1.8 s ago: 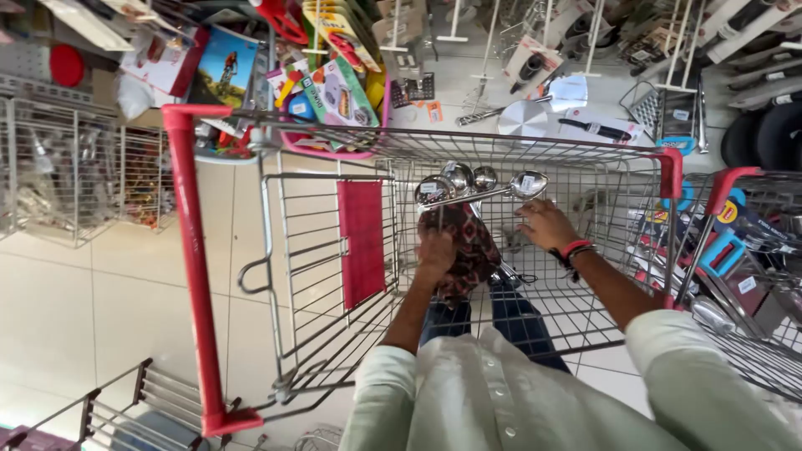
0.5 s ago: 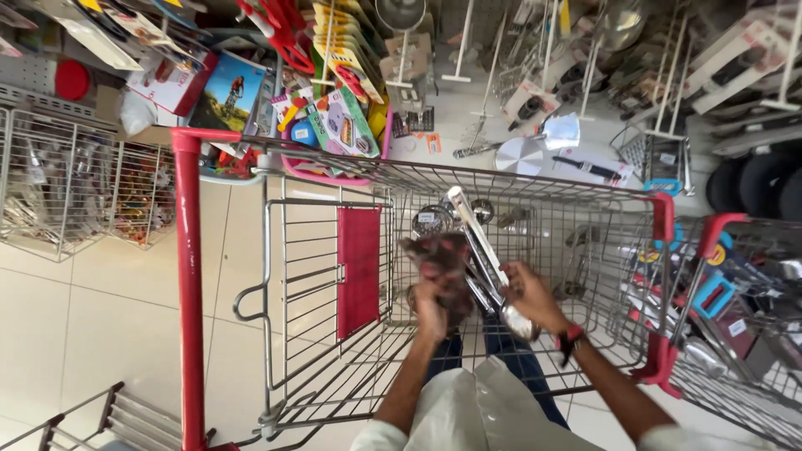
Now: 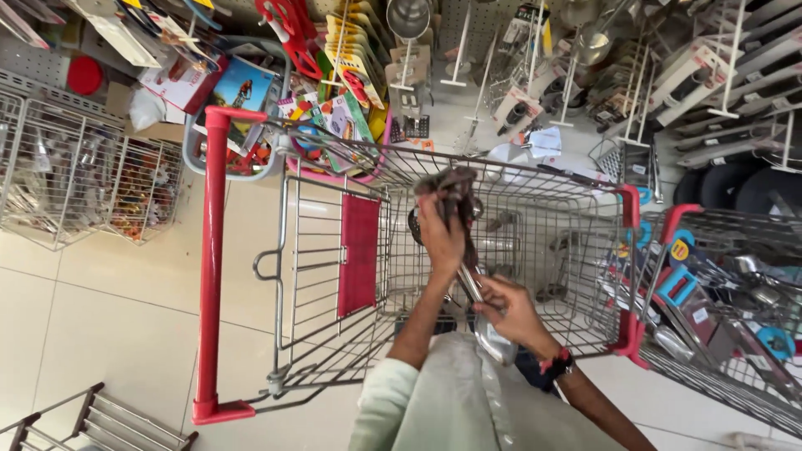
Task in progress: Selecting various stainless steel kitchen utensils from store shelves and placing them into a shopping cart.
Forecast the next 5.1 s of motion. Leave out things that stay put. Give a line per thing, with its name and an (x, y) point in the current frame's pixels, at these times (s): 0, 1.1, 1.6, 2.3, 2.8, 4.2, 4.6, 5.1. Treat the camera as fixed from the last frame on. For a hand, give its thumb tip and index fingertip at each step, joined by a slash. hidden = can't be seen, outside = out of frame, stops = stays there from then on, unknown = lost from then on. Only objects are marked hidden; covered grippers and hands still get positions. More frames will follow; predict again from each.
dark red patterned cloth: (452, 207) (483, 212) (423, 144) (516, 259) (506, 220) (511, 240) (458, 228) (430, 236)
steel serving spoon: (476, 298) (465, 236) (478, 264) (543, 167) (578, 169) (473, 194) (478, 239) (498, 245)
left hand: (452, 211)/(440, 195) (483, 233)/(465, 217) (420, 162)/(406, 154) (496, 293)/(514, 283) (482, 266)/(495, 254) (500, 242)/(504, 231) (448, 194)/(452, 201) (436, 219)/(437, 209)
right hand: (475, 309)/(473, 275) (493, 275)/(481, 266) (500, 282)/(493, 266) (551, 233)/(536, 218) (571, 231)/(562, 209) (522, 258)/(513, 239) (522, 281)/(513, 267) (542, 292)/(529, 275)

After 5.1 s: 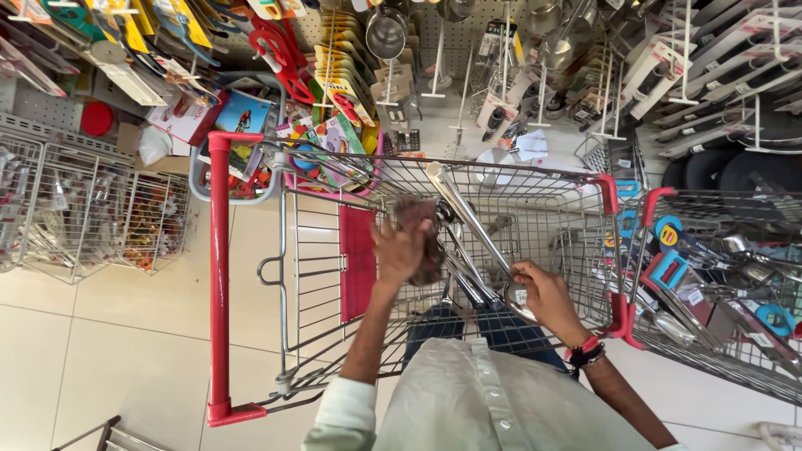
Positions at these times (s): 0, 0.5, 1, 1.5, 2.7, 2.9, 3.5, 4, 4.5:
dark red patterned cloth: (420, 238) (417, 255) stops
steel serving spoon: (484, 241) (430, 210) outside outside outside outside outside hidden hidden
left hand: (424, 222)/(425, 213) (429, 190)/(426, 193) outside unknown
right hand: (529, 281)/(515, 267) (444, 238)/(441, 221) (351, 49)/(346, 1) outside unknown

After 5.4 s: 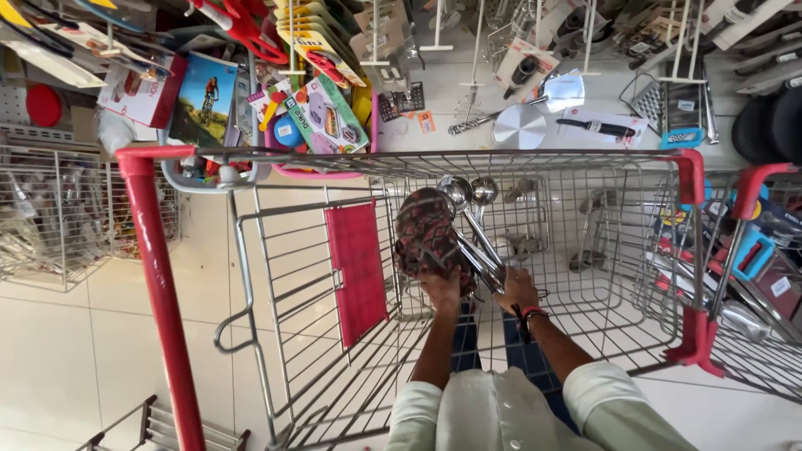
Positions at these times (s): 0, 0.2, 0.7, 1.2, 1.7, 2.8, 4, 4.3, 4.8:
dark red patterned cloth: (429, 238) (430, 240) (415, 247) (407, 267) (429, 248) (522, 293) (414, 353) (425, 377) (420, 261)
perforated steel skimmer: (466, 248) (469, 249) (468, 242) (471, 237) (494, 268) (472, 255) (551, 265) (554, 268) (515, 300)
left hand: (460, 268)/(419, 267) (455, 266)/(428, 263) (408, 267)/(411, 264) (403, 275)/(410, 263) (445, 248)/(419, 231) (475, 236)/(480, 220) (470, 311)/(452, 279) (437, 309)/(438, 274) (382, 218)/(386, 203)
right hand: (495, 295)/(510, 267) (500, 289)/(512, 271) (508, 278)/(509, 260) (522, 273)/(519, 257) (565, 326)/(549, 297) (511, 337)/(514, 318) (649, 229)/(646, 212) (669, 241)/(672, 211) (564, 331)/(549, 310)

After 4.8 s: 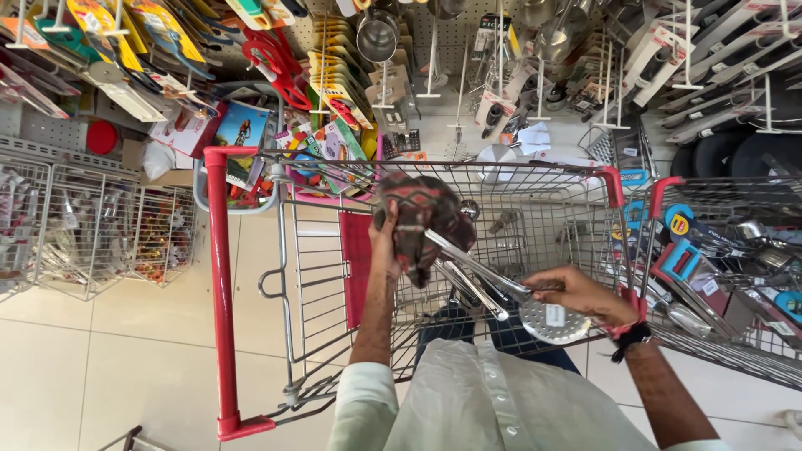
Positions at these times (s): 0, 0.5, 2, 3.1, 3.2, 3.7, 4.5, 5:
dark red patterned cloth: (422, 219) (468, 280) hidden hidden hidden hidden hidden hidden
perforated steel skimmer: (495, 278) (501, 226) (539, 127) outside outside outside outside outside
left hand: (393, 206)/(395, 200) (445, 230)/(463, 235) (596, 6)/outside unknown
right hand: (533, 300)/(522, 287) (518, 280)/(517, 262) outside unknown

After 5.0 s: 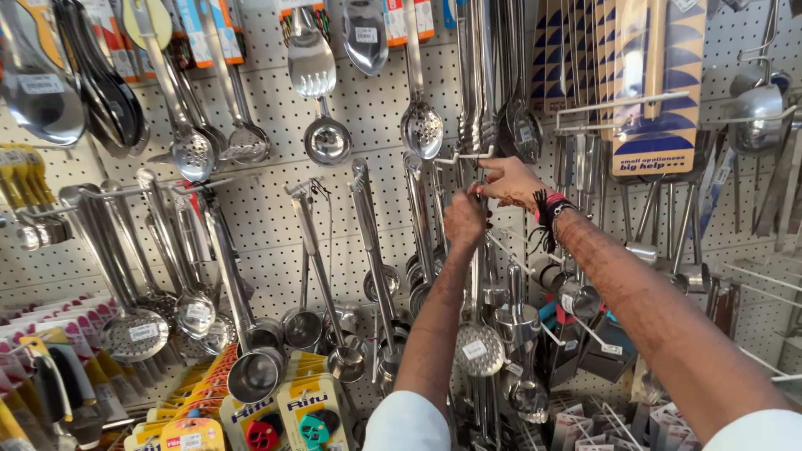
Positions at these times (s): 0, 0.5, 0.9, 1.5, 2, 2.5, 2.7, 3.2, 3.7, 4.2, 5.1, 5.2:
left hand: (474, 185)/(478, 200) (474, 195)/(463, 200) (487, 337)/(486, 306) outside outside outside outside outside outside outside outside outside
right hand: (478, 191)/(480, 161) (482, 197)/(479, 165) (498, 262)/(501, 237) outside outside outside outside outside outside outside outside outside

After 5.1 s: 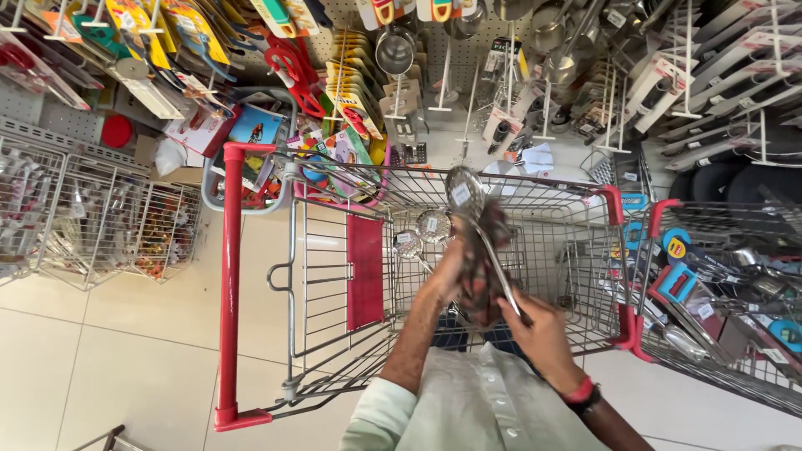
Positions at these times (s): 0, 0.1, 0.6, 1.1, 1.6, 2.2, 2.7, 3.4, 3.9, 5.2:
dark red patterned cloth: (482, 263) (496, 264) (469, 269) (468, 294) (452, 254) (456, 253) (439, 257) (474, 266) (474, 266) hidden
perforated steel skimmer: (486, 244) (482, 238) (511, 257) (559, 249) (511, 268) (520, 269) (509, 265) (512, 257) (526, 254) outside
left hand: (459, 229)/(485, 246) (481, 232)/(494, 249) (523, 273)/(501, 263) (477, 291)/(472, 274) (443, 235)/(448, 233) (435, 223)/(446, 228) (454, 249)/(465, 254) (476, 231)/(481, 229) (527, 194)/(539, 194) unknown
right hand: (504, 307)/(505, 286) (493, 296)/(500, 276) (550, 215)/(553, 195) (653, 217)/(659, 202) (543, 284)/(567, 254) (490, 260)/(487, 251) (505, 253)/(496, 246) (510, 259)/(503, 248) (539, 224)/(533, 221) unknown

